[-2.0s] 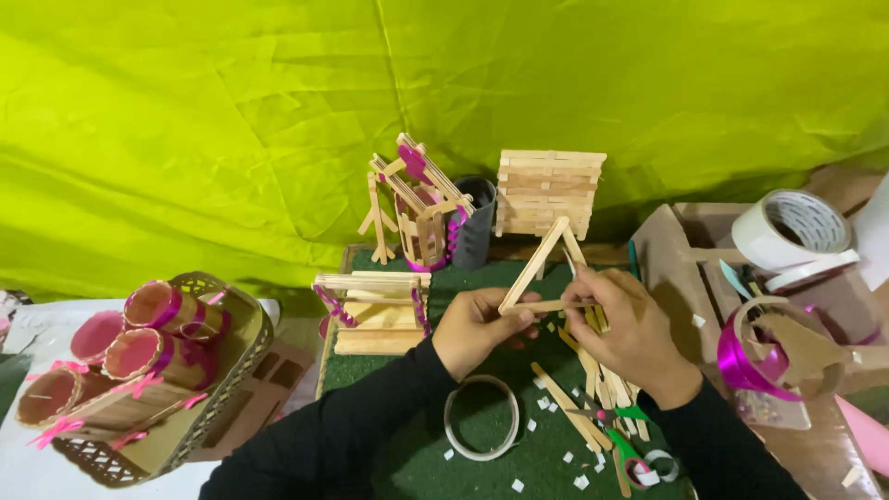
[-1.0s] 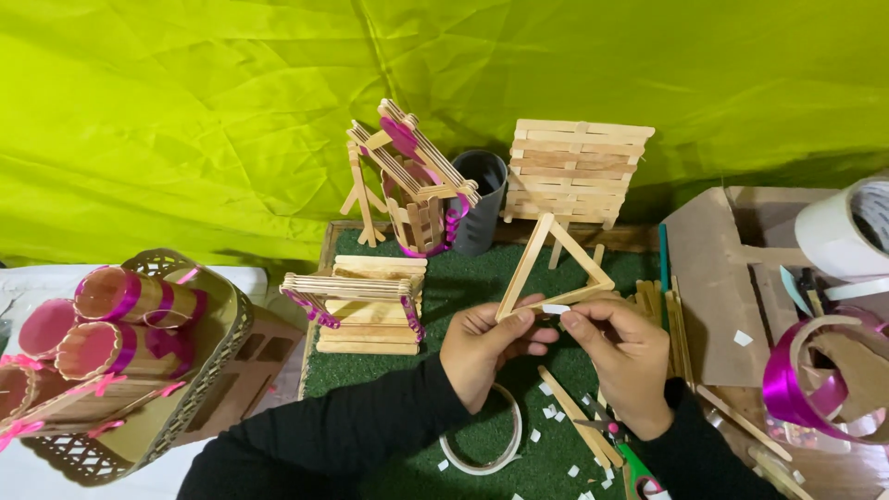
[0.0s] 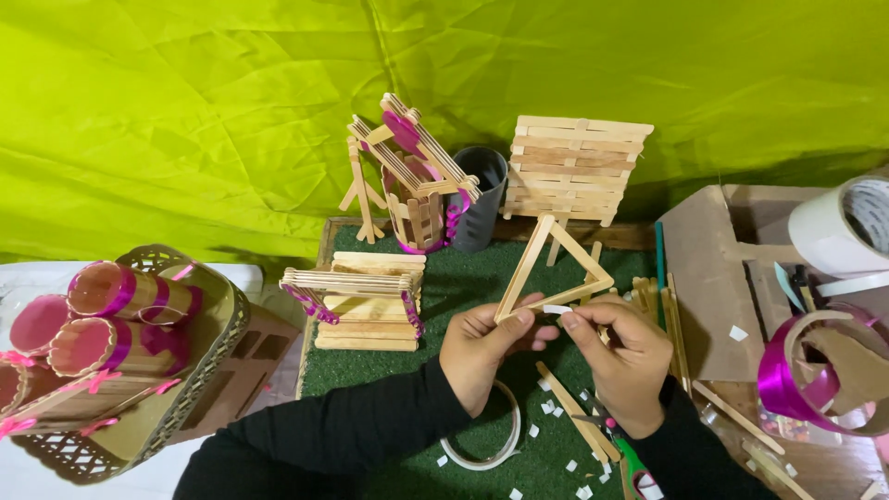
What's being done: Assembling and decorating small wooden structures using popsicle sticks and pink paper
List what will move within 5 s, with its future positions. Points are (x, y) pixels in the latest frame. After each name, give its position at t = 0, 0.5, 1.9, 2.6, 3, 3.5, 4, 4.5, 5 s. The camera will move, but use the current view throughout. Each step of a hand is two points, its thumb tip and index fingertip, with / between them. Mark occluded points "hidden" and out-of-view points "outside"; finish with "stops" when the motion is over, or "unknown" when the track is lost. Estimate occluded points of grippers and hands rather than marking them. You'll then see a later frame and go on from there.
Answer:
popsicle stick triangle: (551, 274) (554, 275) (569, 294) (570, 295) (571, 298) (567, 295) (558, 290) (556, 295) (556, 287)
left hand: (525, 319)/(541, 302) (526, 324)/(543, 304) (537, 339)/(556, 316) (538, 344)/(555, 316) (538, 342)/(556, 318) (537, 332)/(552, 312) (536, 332)/(547, 306) (538, 336)/(549, 317) (535, 331)/(546, 308)
right hand: (568, 321)/(572, 318) (568, 319)/(572, 315) (560, 326)/(582, 324) (567, 323)/(644, 269) (571, 326)/(661, 255) (573, 319)/(641, 242) (570, 320)/(630, 240) (567, 321)/(621, 249) (575, 315)/(620, 251)

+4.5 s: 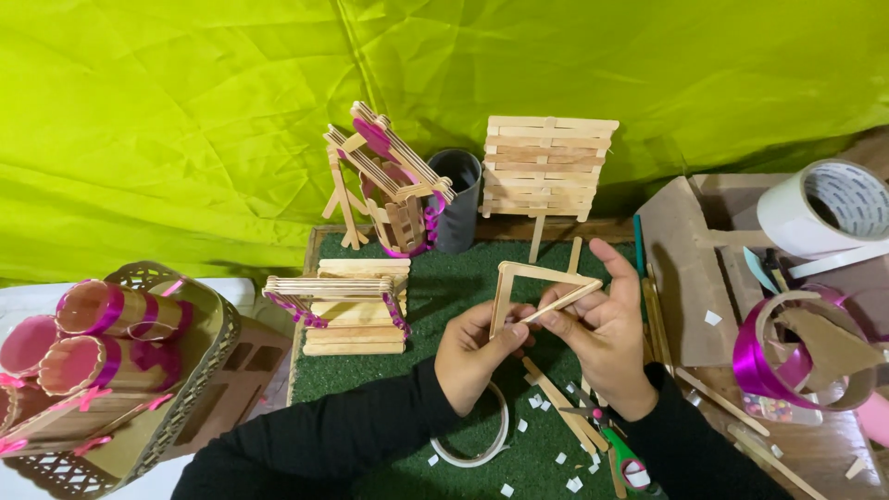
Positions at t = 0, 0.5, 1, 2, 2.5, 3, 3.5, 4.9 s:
right hand: (546, 318)/(595, 245) (553, 311)/(594, 247) (547, 315)/(583, 299) (541, 303)/(572, 300) (549, 319)/(585, 301) (547, 321)/(579, 308) (543, 327)/(567, 312) (568, 309)/(580, 290)

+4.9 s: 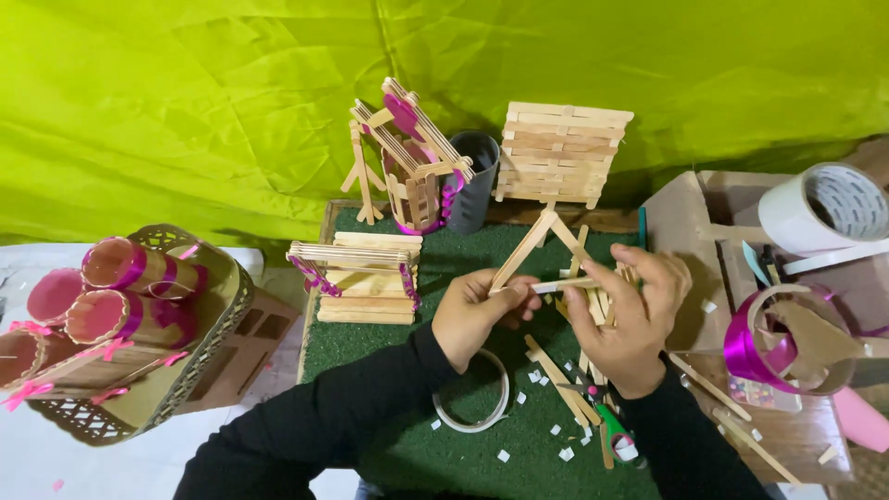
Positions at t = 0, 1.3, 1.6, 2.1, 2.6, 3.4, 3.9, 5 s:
popsicle stick triangle: (547, 261) (534, 328) (532, 329) (536, 340) (540, 344) (543, 345) (524, 262) (495, 243)
small white tape piece: (546, 287) (535, 332) (533, 333) (536, 341) (540, 343) (543, 339) hidden hidden
left hand: (525, 289)/(533, 284) (531, 315)/(541, 312) (529, 313)/(539, 313) (535, 326)/(545, 324) (533, 324)/(544, 324) (536, 326)/(548, 330) (497, 272)/(511, 262) (473, 269)/(481, 248)
right hand: (570, 281)/(584, 262) (545, 341)/(586, 343) (541, 344)/(573, 345) (545, 352)/(567, 347) (547, 336)/(556, 330) (546, 328)/(555, 332) (671, 280)/(681, 295) (545, 372)/(561, 373)

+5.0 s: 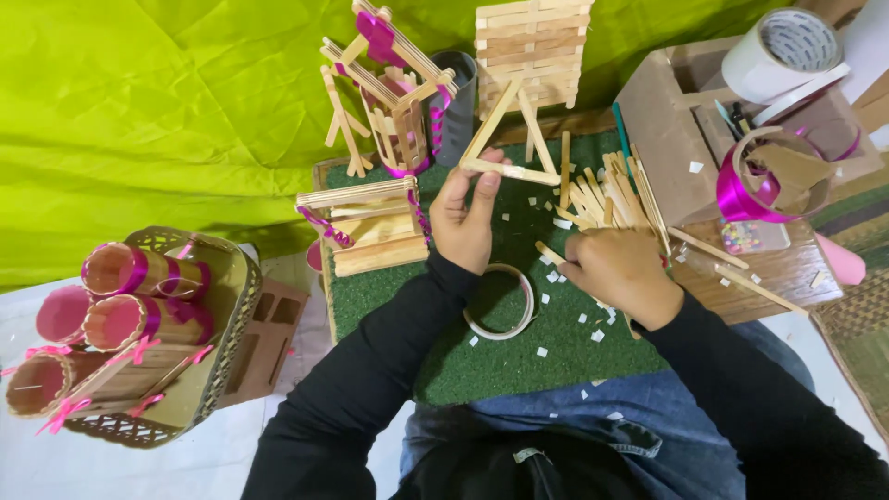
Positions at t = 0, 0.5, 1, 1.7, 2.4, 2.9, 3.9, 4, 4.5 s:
popsicle stick triangle: (513, 143) (522, 145) (513, 142) (514, 128) (505, 132) (506, 132) (499, 129) (501, 127) (506, 130)
single popsicle stick: hidden (595, 182) (553, 115) (520, 143) (508, 160) (509, 160) (500, 157) (502, 155) (504, 164)
left hand: (497, 173)/(499, 152) (501, 170)/(505, 151) (491, 167)/(494, 152) (503, 164)/(503, 156) (508, 171)/(506, 144) (505, 175)/(506, 158) (475, 155)/(475, 142) (475, 156)/(476, 144) (489, 163)/(492, 154)
right hand: (571, 270)/(585, 269) (606, 185)/(603, 177) (575, 122)/(558, 110) (530, 152)/(522, 133) (514, 174)/(510, 149) (513, 170)/(518, 125) (565, 122)/(564, 96) (554, 146)/(549, 120) (550, 160)/(562, 129)

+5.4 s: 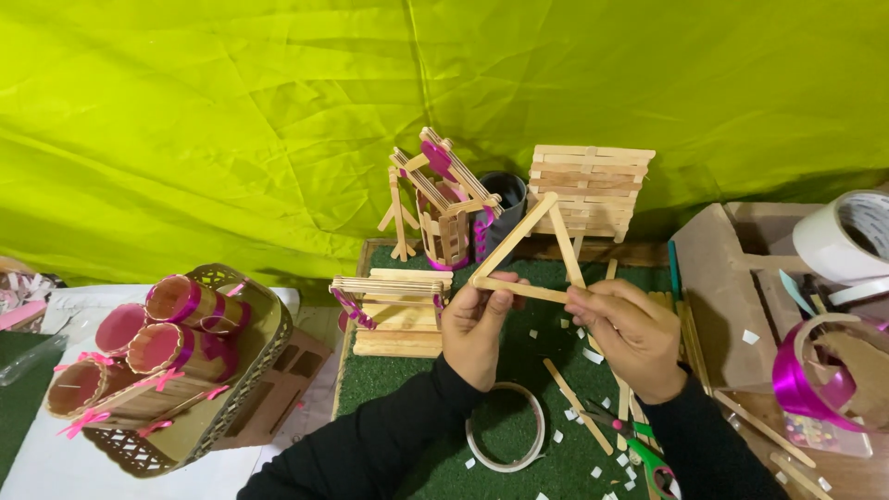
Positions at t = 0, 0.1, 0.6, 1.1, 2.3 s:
popsicle stick triangle: (539, 260) (538, 261) (544, 264) (573, 298) (549, 303)
single popsicle stick: (529, 292) (528, 292) (528, 293) (562, 322) hidden
left hand: (506, 291)/(514, 276) (506, 290)/(513, 276) (508, 292)/(513, 272) (513, 318)/(547, 274) (512, 304)/(528, 303)
right hand: (573, 303)/(566, 292) (570, 306)/(564, 293) (566, 304)/(558, 298) (596, 328)/(598, 313) (759, 372)/(809, 342)

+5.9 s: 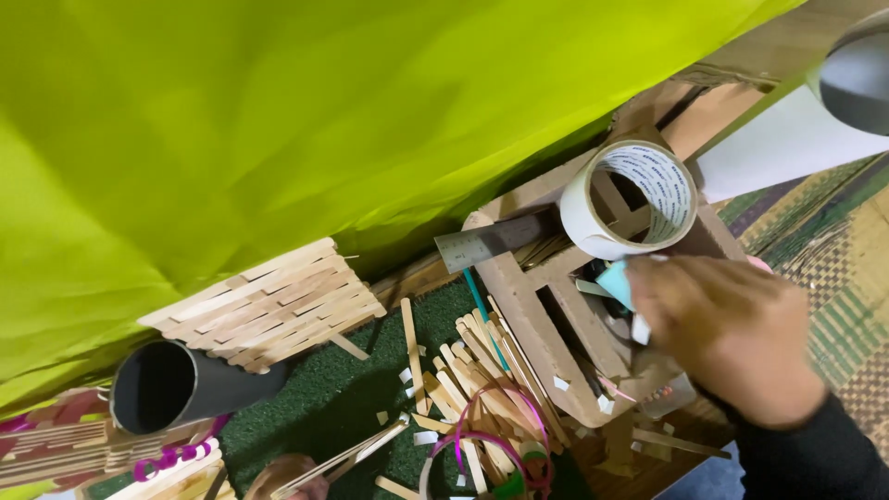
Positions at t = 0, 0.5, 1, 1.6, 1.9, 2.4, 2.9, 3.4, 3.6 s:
popsicle stick triangle: hidden hidden (341, 466) (341, 441) (352, 439) outside (398, 492) (411, 496) (413, 495)
light blue paper strip: (615, 283) (658, 280) (626, 349) (634, 320) stops
white curled strip: (642, 328) (670, 339) (676, 332) (683, 323) stops
right hand: (657, 273)/(655, 286) (687, 281)/(729, 263) (625, 368)/(589, 337) (615, 382)/(620, 332) (659, 428)/(673, 400) outside (576, 499)/(563, 483) outside outside

